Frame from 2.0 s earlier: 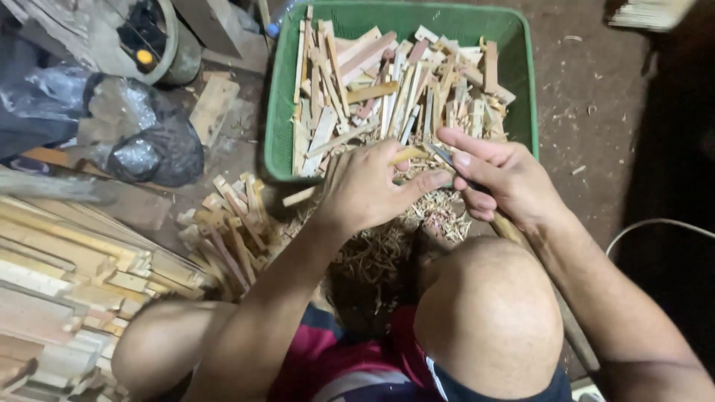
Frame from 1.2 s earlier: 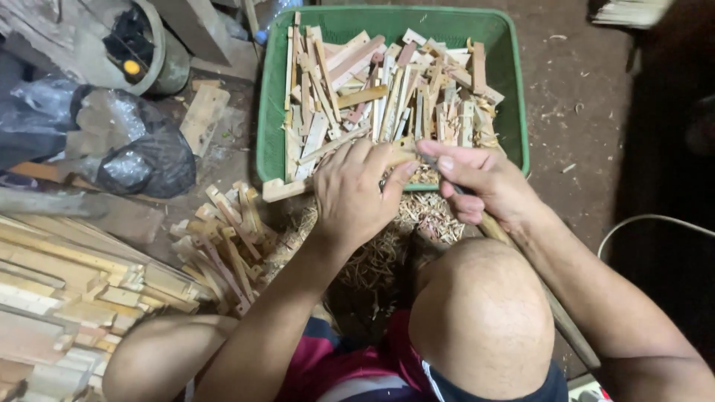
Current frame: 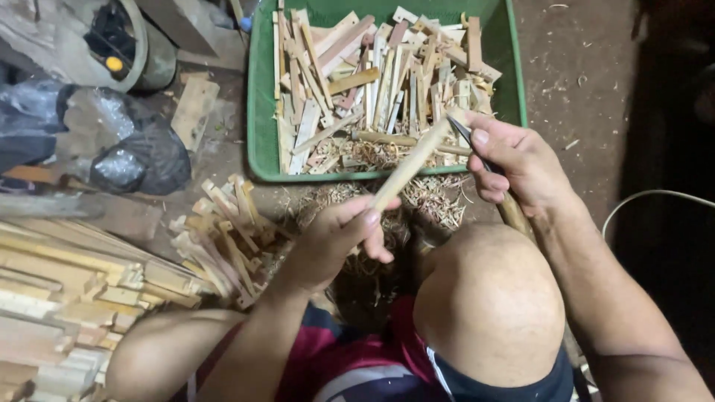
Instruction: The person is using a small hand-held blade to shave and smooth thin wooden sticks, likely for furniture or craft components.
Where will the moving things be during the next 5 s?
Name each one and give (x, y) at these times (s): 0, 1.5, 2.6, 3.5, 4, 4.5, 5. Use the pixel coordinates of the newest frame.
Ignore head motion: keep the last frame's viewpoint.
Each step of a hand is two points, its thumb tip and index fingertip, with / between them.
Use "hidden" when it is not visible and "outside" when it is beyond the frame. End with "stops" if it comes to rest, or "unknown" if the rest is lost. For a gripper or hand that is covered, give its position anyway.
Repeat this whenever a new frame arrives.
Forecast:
long-handled carving knife: (514, 217) (494, 218) (501, 226) (505, 221) (502, 219) (498, 218) (502, 225)
tan notched wooden stick: (413, 163) (368, 129) (420, 148) (418, 195) (420, 170) (398, 194) (405, 184)
left hand: (379, 212)/(398, 208) (394, 135)/(406, 123) (377, 201)/(403, 182) (382, 244)/(382, 204) (393, 215)/(400, 187) (376, 252)/(369, 207) (376, 237)/(379, 203)
right hand: (477, 135)/(461, 120) (461, 154)/(446, 160) (455, 169)/(434, 148) (473, 152)/(460, 159) (456, 169)/(434, 143) (460, 155)/(439, 145) (457, 174)/(437, 156)

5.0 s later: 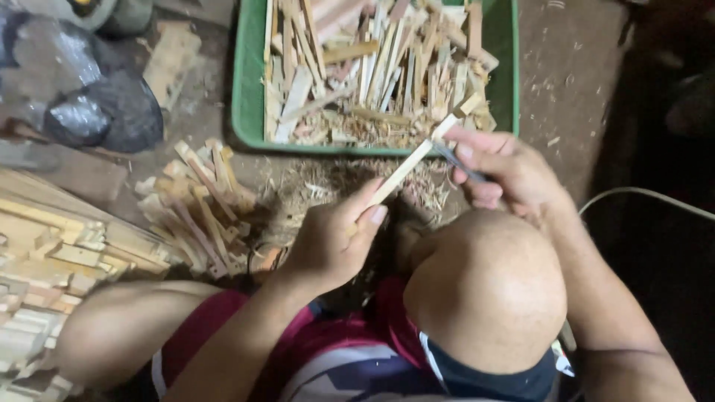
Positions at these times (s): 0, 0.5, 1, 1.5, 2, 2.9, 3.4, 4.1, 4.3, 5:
long-handled carving knife: (505, 209) (505, 204) (494, 197) (514, 195) (497, 194) (488, 201) (490, 205) (503, 186) (503, 185) (500, 199)
tan notched wooden stick: (416, 157) (430, 138) (431, 119) (403, 147) (388, 112) (445, 106) (448, 101) (400, 169) (432, 130) (421, 149)
left hand: (379, 211)/(384, 176) (393, 192)/(404, 157) (404, 172)/(411, 132) (361, 172)/(383, 179) (379, 127)/(380, 101) (398, 157)/(408, 139) (425, 151)/(392, 175) (379, 212)/(356, 231) (387, 181)/(382, 190) (391, 200)/(383, 197)
right hand: (465, 153)/(445, 132) (464, 147)/(444, 126) (451, 140)/(432, 116) (490, 123)/(466, 114) (474, 124)/(451, 113) (441, 144)/(423, 107) (437, 146)/(420, 117) (460, 133)/(465, 155) (471, 113)/(461, 129) (454, 135)/(437, 142)

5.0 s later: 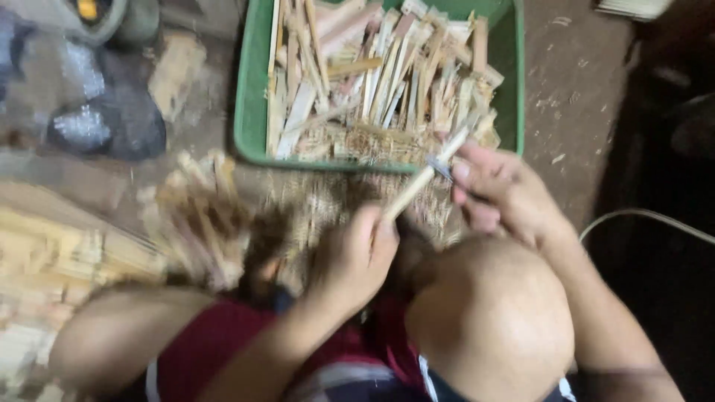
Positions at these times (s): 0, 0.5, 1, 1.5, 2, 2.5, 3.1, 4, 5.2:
long-handled carving knife: (503, 229) (521, 218) (491, 235) (503, 228) (508, 221) (487, 224) (501, 229) (491, 227) (459, 126)
tan notched wooden stick: (425, 175) (416, 188) (423, 157) (419, 194) (412, 185) (439, 147) (411, 196) (388, 197) (343, 127)
left hand: (393, 225)/(385, 221) (374, 244)/(376, 233) (382, 215)/(384, 225) (376, 245)/(377, 240) (336, 194)/(384, 225) (388, 198)/(399, 175) (361, 243)/(377, 249) (386, 168)/(398, 140) (331, 223)/(339, 199)
right hand: (457, 163)/(440, 169) (476, 159)/(475, 174) (438, 177)/(417, 164) (462, 169)/(458, 192) (488, 141)/(483, 165) (438, 176)/(418, 152) (480, 152)/(469, 180) (460, 167)/(457, 112) (396, 37)/(394, 58)

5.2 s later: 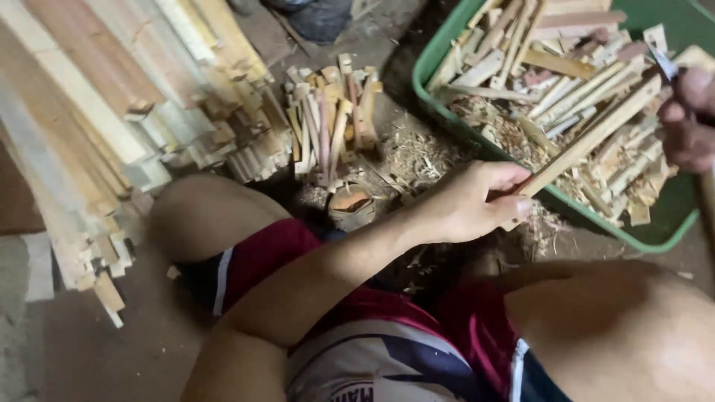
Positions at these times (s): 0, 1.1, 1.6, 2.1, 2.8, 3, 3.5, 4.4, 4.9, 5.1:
long-handled carving knife: (706, 190) (419, 175) (535, 157) (575, 179) (573, 189) (577, 191) (695, 158) outside (697, 331) (696, 328)
tan notched wooden stick: (603, 128) (383, 101) hidden hidden hidden hidden hidden hidden hidden hidden
pale whitish notched wooden stick: hidden hidden hidden hidden hidden (572, 140) (661, 98) (611, 162) (588, 179) (580, 177)
left hand: (521, 207)/(534, 190) (426, 150)/(419, 163) (507, 166)/(497, 159) (537, 179)/(535, 174) (526, 186)/(527, 188) (522, 185)/(521, 187) (533, 180)/(534, 179) (614, 173)/(604, 182) outside/(635, 203) (708, 226)/(632, 202)
right hand: (704, 73)/(677, 93) (396, 79)/(390, 74) (548, 97)/(548, 104) (588, 118)/(593, 126) (572, 118)/(588, 133) (580, 126)/(586, 137) outside outside (703, 230)/(700, 195) (693, 228)/(689, 195)

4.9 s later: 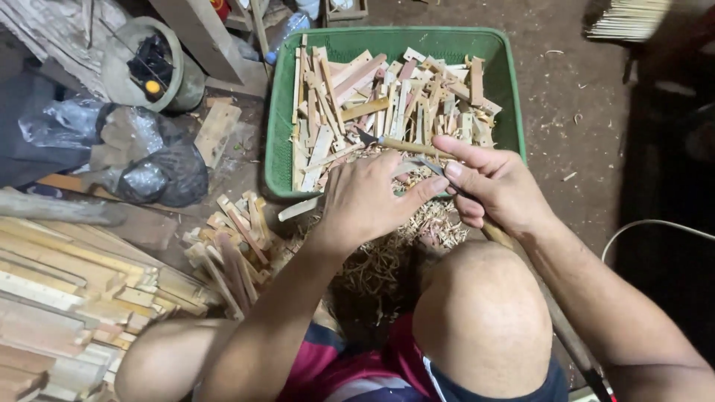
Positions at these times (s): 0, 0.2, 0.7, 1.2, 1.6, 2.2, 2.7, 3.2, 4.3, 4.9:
long-handled carving knife: (505, 242) (504, 240) (507, 227) (493, 224) (506, 229) (489, 232) (486, 227) (480, 228) (483, 229) (486, 219)
pale whitish notched wooden stick: (349, 188) (348, 187) (348, 153) (397, 182) (392, 152) (329, 196) (395, 163) (424, 198) (417, 197) (379, 177)
left hand: (439, 174)/(402, 178) (437, 172)/(402, 177) (378, 155)/(368, 160) (360, 216)/(356, 198) (394, 175)/(397, 157) (426, 184)/(377, 194) (399, 167)/(403, 179) (416, 170)/(421, 183) (403, 180)/(411, 189) (363, 156)/(370, 160)
right hand: (453, 169)/(441, 144) (450, 170)/(436, 147) (479, 151)/(462, 135) (454, 155)/(446, 168) (476, 160)/(462, 137) (435, 175)/(417, 155) (449, 162)/(432, 144) (432, 172)/(426, 144) (429, 177)/(417, 151) (453, 155)/(437, 153)

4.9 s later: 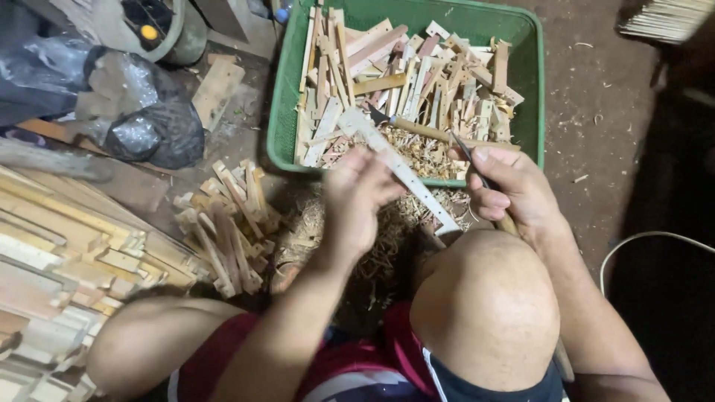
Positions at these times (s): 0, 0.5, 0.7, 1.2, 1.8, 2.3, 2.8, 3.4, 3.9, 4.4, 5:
long-handled carving knife: (508, 226) (509, 231) (505, 235) (515, 232) (524, 225) (505, 244) (512, 232) (504, 228) (508, 243) (509, 240) (502, 238)
pale whitish notched wooden stick: (400, 171) (454, 162) (456, 133) (435, 175) (454, 162) (478, 125) (429, 179) (385, 162) (457, 142) (459, 136) (451, 131)
left hand: (385, 147)/(392, 152) (432, 202)/(435, 178) (425, 181)/(423, 158) (398, 221)/(404, 197) (398, 207)/(402, 193) (436, 176)/(445, 164) (373, 221)/(397, 236) (425, 160)/(423, 144) (426, 196)/(431, 185) (425, 190)/(428, 174) (412, 189)/(415, 162)
right hand: (480, 155)/(463, 151) (472, 161)/(457, 160) (453, 178)/(438, 163) (477, 170)/(461, 161) (498, 155)/(491, 157) (445, 179)/(433, 141) (476, 161)/(459, 137) (473, 160)/(456, 154) (456, 176)/(450, 132) (460, 181)/(448, 140) (450, 177)/(443, 138)

